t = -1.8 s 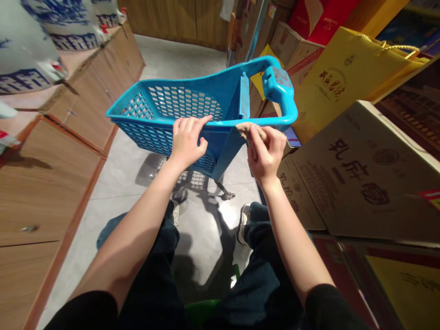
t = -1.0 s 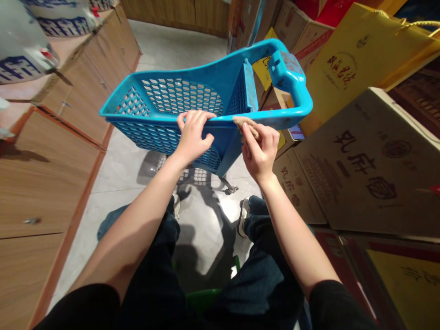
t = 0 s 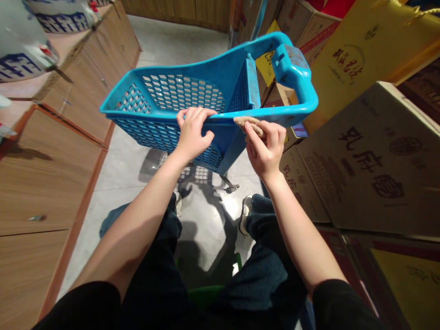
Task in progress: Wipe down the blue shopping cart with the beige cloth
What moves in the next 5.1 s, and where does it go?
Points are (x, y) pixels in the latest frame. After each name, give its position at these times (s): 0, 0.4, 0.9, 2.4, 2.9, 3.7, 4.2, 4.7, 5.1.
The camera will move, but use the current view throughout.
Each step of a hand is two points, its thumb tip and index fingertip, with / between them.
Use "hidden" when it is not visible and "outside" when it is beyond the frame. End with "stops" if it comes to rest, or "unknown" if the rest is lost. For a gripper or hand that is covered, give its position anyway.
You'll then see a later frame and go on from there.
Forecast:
beige cloth: (247, 124) (252, 128) (244, 130) (253, 134) (246, 135) (256, 132) (250, 138) stops
left hand: (209, 136)/(217, 116) (209, 136)/(216, 117) (209, 134)/(217, 118) (211, 139)/(221, 112) (210, 140)/(219, 108) (221, 143)/(228, 125) (220, 146)/(230, 128) stops
right hand: (248, 136)/(242, 125) (252, 138)/(245, 130) (247, 140)/(240, 131) (249, 145)/(248, 129) (249, 145)/(242, 132) (253, 143)/(249, 126) (252, 146)/(245, 134) stops

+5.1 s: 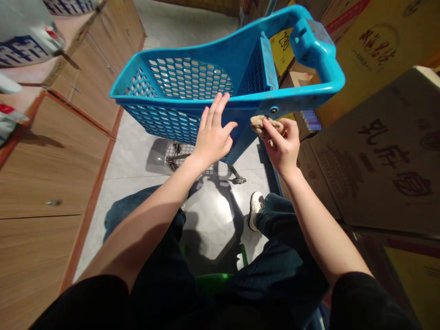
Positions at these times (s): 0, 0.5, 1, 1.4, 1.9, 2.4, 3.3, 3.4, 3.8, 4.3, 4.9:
beige cloth: (265, 126) (264, 129) (251, 139) (246, 146) (245, 148) (240, 155) (237, 158) stops
left hand: (230, 137)/(242, 118) (232, 136)/(243, 122) (232, 140)/(239, 127) (227, 150)/(240, 130) (226, 159)/(237, 144) (225, 152)/(234, 142) (220, 156)/(222, 149) (221, 158)/(224, 150) (220, 162)/(223, 154) stops
right hand: (264, 137)/(256, 124) (267, 141)/(257, 128) (257, 149)/(247, 138) (253, 154)/(243, 145) (250, 155)/(241, 146) (249, 160)/(239, 151) (242, 163)/(236, 156) (242, 162)/(236, 153) (243, 161)/(236, 154) (244, 160)/(235, 152) (240, 162)/(235, 154)

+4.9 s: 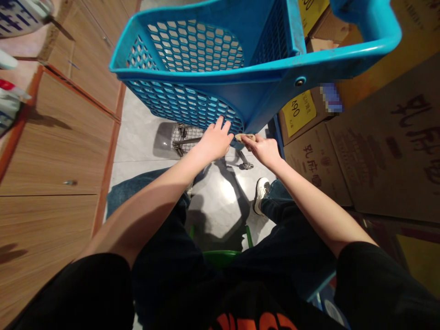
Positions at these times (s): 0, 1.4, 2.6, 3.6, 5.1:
beige cloth: (243, 138) (242, 148) (237, 146) (239, 149) (237, 135)
right hand: (249, 146)/(243, 138) (246, 150)/(242, 146) (243, 156)/(235, 146) (244, 155)/(235, 148) (244, 147)/(235, 134)

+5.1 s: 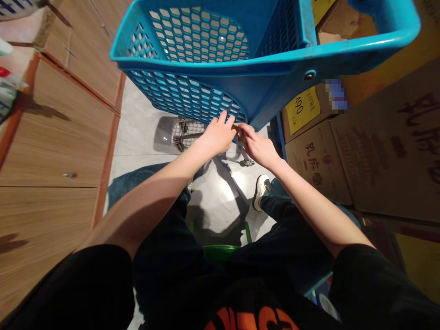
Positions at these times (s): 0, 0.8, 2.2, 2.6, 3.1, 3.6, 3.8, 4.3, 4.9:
right hand: (246, 143)/(237, 130) (243, 145)/(235, 135) (246, 140)/(237, 126) (246, 144)/(237, 134) (246, 144)/(237, 134) (245, 145)/(236, 134) (245, 138)/(238, 125) (242, 140)/(233, 129) (247, 134)/(239, 118)

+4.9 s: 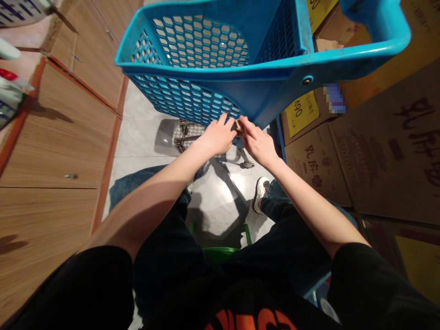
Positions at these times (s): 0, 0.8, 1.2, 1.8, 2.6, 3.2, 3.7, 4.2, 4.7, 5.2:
blue shopping cart: (241, 68) (242, 69) (242, 68) (241, 69) (246, 72) (253, 91) (262, 91) stops
beige cloth: (239, 126) (246, 107) (243, 105) (243, 109) (251, 101) (260, 115) (269, 123) (267, 134) (265, 135) (264, 128)
left hand: (231, 140)/(234, 133) (229, 137)/(230, 133) (221, 128)/(221, 125) (217, 129)/(221, 116) (225, 137)/(229, 127) (238, 148)/(238, 144) (240, 148)/(240, 147) stops
right hand: (247, 136)/(239, 121) (244, 131)/(235, 111) (241, 130)/(231, 116) (241, 130)/(234, 127) (243, 124)/(236, 120) (253, 135)/(247, 133) (257, 137)/(251, 135) (259, 143)/(253, 141) (257, 143)/(251, 142) (254, 140)/(249, 138)

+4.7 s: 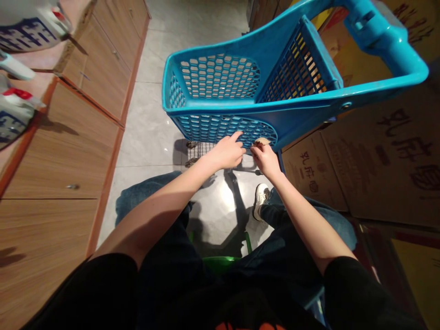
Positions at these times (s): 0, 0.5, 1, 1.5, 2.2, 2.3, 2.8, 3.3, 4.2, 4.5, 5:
beige cloth: (261, 143) (260, 137) (257, 131) (246, 134) (246, 124) (244, 130) (241, 135) (240, 129) (243, 141) (247, 125) (246, 127)
left hand: (239, 156)/(240, 155) (240, 155)/(239, 155) (252, 136)/(254, 136) (234, 139)/(249, 132) (243, 141)/(254, 135) (241, 143)/(249, 139) (239, 145)/(245, 144) (235, 143)/(244, 141) (235, 148)/(245, 137) (241, 136)/(249, 130) (243, 135)/(250, 130)
right hand: (254, 151)/(248, 150) (252, 149)/(247, 146) (250, 144)/(255, 120) (277, 118)/(276, 86) (267, 127)/(260, 99) (266, 130)/(254, 107) (259, 139)/(249, 127) (259, 138)/(253, 123) (256, 141)/(251, 122) stops

